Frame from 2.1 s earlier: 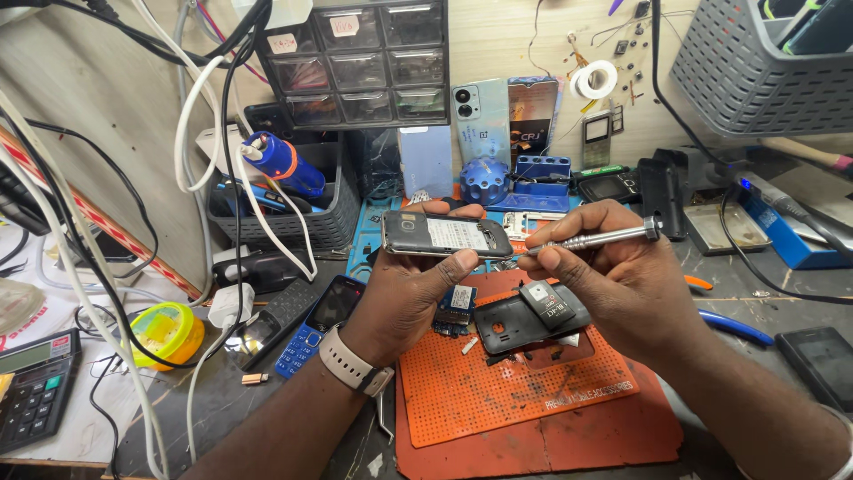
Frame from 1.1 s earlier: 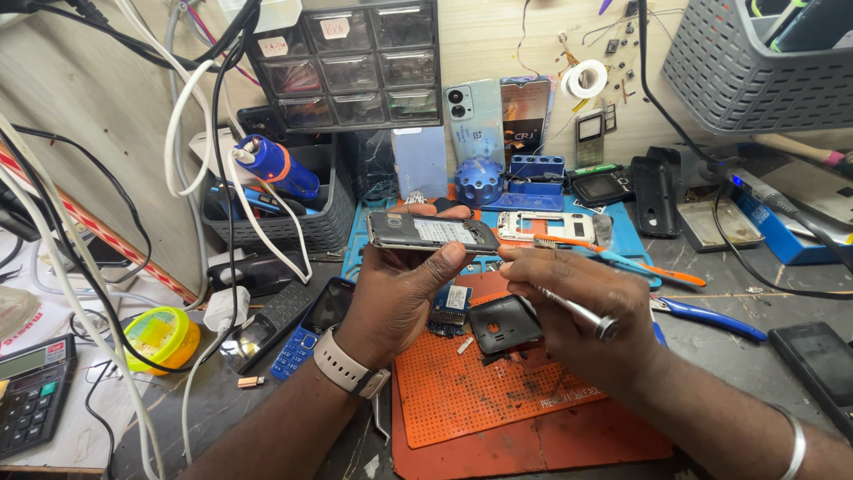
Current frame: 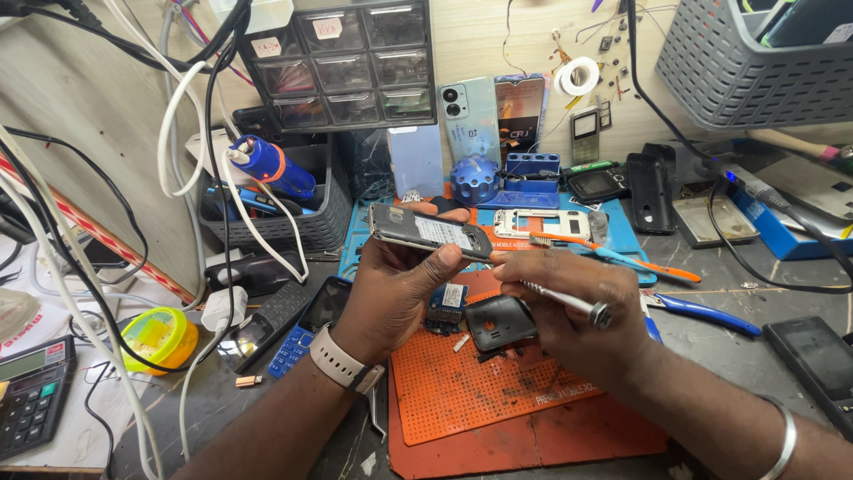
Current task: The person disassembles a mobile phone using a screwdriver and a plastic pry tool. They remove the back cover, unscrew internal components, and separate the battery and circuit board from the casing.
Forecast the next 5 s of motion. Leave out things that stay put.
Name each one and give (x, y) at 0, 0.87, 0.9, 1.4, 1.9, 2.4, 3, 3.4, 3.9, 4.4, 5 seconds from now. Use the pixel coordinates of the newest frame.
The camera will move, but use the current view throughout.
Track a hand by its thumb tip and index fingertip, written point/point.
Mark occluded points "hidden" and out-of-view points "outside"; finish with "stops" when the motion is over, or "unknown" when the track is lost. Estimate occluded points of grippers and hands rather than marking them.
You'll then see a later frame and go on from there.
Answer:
black and silver keypad phone: (431, 233) (439, 233) (440, 235) (446, 247) (443, 236) (429, 245) (440, 248) (436, 250) (429, 252) (425, 245) (410, 230)
silver precision screwdriver: (557, 296) (618, 243) (613, 240) (537, 308) (581, 296) (547, 299) (534, 313) (522, 311) (492, 363) (505, 338) (571, 227)
left hand: (450, 251)/(435, 209) (444, 243)/(443, 208) (443, 244)/(444, 208) (445, 253)/(461, 218) (404, 220)/(465, 209) (394, 218)/(447, 234) (410, 226)/(462, 257) (407, 234)/(458, 269) (398, 234)/(446, 255) (395, 228)/(443, 246) (383, 212)/(432, 232)
right hand: (515, 288)/(502, 271) (557, 244)/(536, 228) (566, 236)/(543, 223) (531, 292)/(526, 275) (549, 275)/(549, 279) (512, 318)/(505, 299) (489, 325)/(478, 301) (480, 322)/(463, 302) (457, 344)/(441, 313) (477, 330)/(455, 296) (554, 237)/(577, 239)

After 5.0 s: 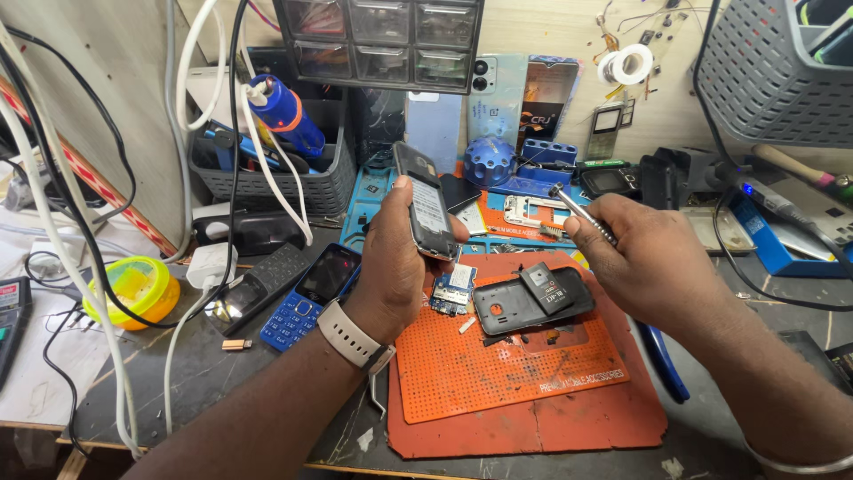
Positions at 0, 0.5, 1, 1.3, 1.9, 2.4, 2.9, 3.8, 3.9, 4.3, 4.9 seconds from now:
black and silver keypad phone: (425, 203) (470, 212) (484, 216) (498, 221) (487, 232) (500, 240) (503, 249) (509, 271) (510, 272) (511, 276) (503, 275)
silver precision screwdriver: (589, 219) (591, 198) (642, 252) (607, 262) (615, 294) (620, 282) (613, 281) (636, 259) (636, 257) (632, 256) (669, 253)
left hand: (399, 180)/(447, 208) (476, 223)/(483, 197) (490, 243)/(496, 212) (498, 256)/(504, 208) (483, 254)/(482, 193) (491, 263)/(498, 212) (494, 270)/(504, 216) (503, 286)/(518, 237) (504, 288)/(519, 238) (504, 290)/(518, 243) (491, 274)/(505, 254)
right hand: (572, 227)/(591, 232) (584, 222)/(597, 231) (587, 237)/(587, 228) (557, 256)/(553, 238) (554, 269)/(544, 252) (554, 259)/(554, 229) (550, 265)/(545, 236) (574, 262)/(559, 252) (577, 263)/(559, 252) (578, 262)/(560, 253) (599, 252)/(594, 234)

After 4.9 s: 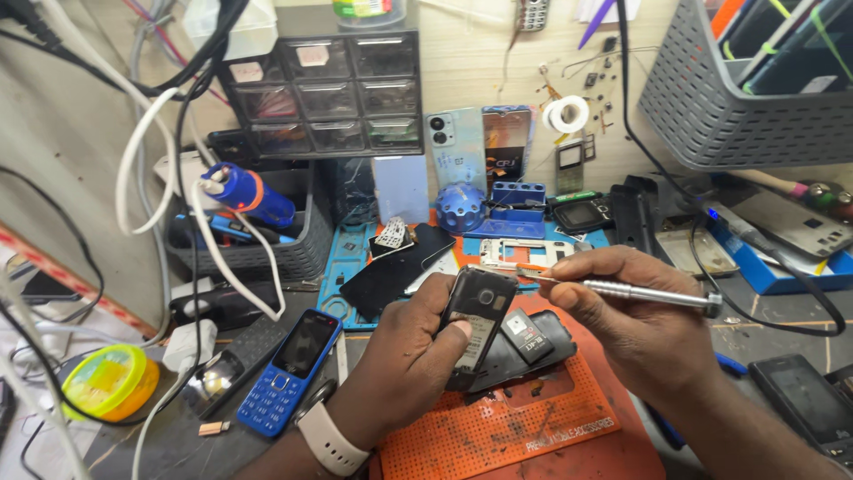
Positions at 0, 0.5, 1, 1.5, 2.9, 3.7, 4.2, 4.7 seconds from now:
black and silver keypad phone: (473, 327) (494, 333) (491, 350) (500, 349) (484, 305) (473, 292) (487, 310) (485, 318)
silver precision screwdriver: (633, 292) (615, 314) (589, 357) (612, 311) (628, 312) (622, 316) (611, 301) (623, 297)
left hand: (460, 327)/(474, 305) (480, 337)/(499, 309) (488, 340)/(512, 312) (490, 362)/(505, 318) (460, 332)/(465, 310) (453, 311)/(451, 296) (467, 332)/(469, 307) (461, 341)/(459, 325)
right hand: (565, 296)/(561, 276) (543, 321)/(542, 299) (528, 323)/(524, 296) (545, 327)/(534, 313) (568, 319)/(563, 298) (566, 317)/(560, 301) (557, 310)/(548, 294) (568, 313)/(559, 303)

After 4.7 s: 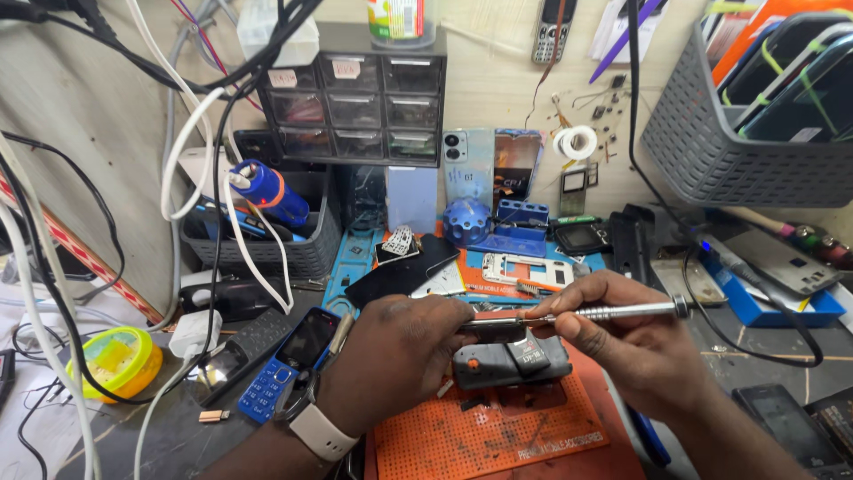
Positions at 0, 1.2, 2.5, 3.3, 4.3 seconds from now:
black and silver keypad phone: (486, 324) (482, 364) (479, 333) (480, 318) (489, 318)
silver precision screwdriver: (617, 312) (574, 321) (596, 288) (612, 310) (552, 309)
left hand: (463, 344)/(461, 328) (469, 367)/(467, 347) (475, 338)/(455, 318) (473, 329)/(456, 311) (454, 328)/(458, 315)
right hand: (565, 324)/(556, 314) (560, 346)/(548, 346) (573, 301)/(560, 299) (550, 326)/(547, 314) (517, 339)/(518, 311)

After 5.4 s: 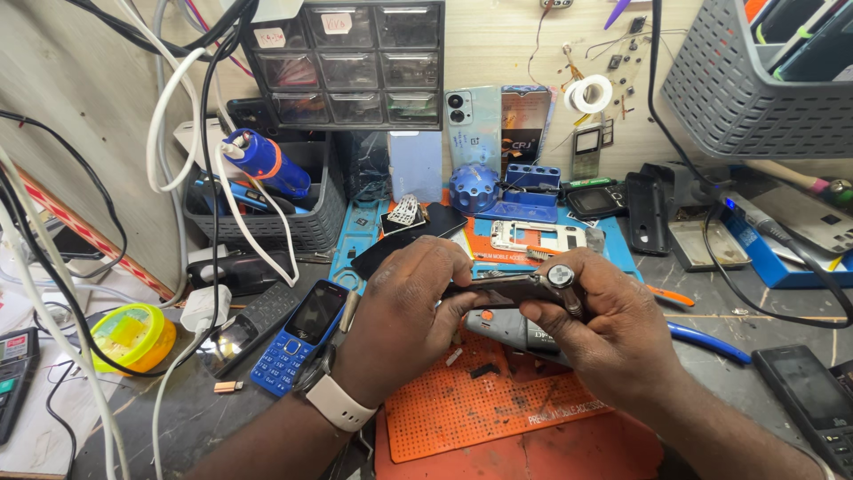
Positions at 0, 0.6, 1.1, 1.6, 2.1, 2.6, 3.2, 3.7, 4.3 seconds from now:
black and silver keypad phone: (504, 289) (519, 288) (527, 290) (471, 281) (492, 304) (505, 318) (512, 309) stops
silver precision screwdriver: (566, 292) (597, 271) (596, 257) (586, 251) (561, 333) (569, 349) (598, 335) (569, 346) (546, 349)
left hand: (478, 304)/(457, 278) (500, 297)/(456, 292) (500, 315)/(504, 297) (474, 291)/(471, 261) (502, 326)/(491, 284) (489, 345)/(500, 307) (504, 329)/(501, 284) (486, 329)/(499, 293) (495, 334)/(492, 291)
right hand: (526, 309)/(537, 295) (552, 287)/(543, 275) (554, 276)/(549, 256) (537, 290)/(574, 256) (523, 323)/(547, 306) (509, 339)/(555, 312) (539, 325)/(569, 307) (528, 318)/(570, 304) (529, 332)/(558, 306)

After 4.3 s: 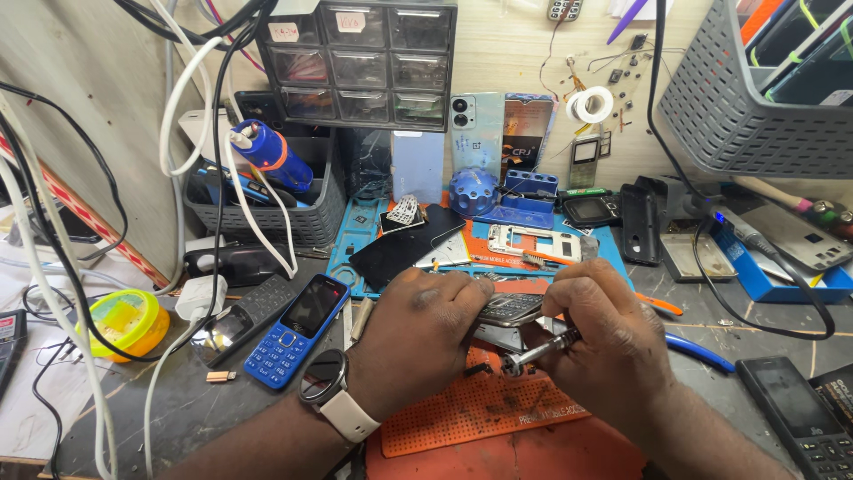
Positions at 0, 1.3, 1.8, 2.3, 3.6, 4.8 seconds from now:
black and silver keypad phone: (507, 309) (500, 295) (497, 295) (500, 286) (493, 288) (482, 280)
silver precision screwdriver: (540, 352) (552, 322) (540, 336) (533, 339) (533, 331) (533, 314)
left hand: (489, 335)/(488, 293) (492, 319)/(472, 293) (494, 321)/(479, 289) (511, 323)/(479, 244) (472, 280)/(465, 219) (471, 269)/(476, 241)
right hand: (523, 334)/(553, 309) (538, 309)/(564, 289) (533, 314)/(544, 298) (530, 320)/(545, 301) (516, 344)/(501, 294) (504, 344)/(499, 289)

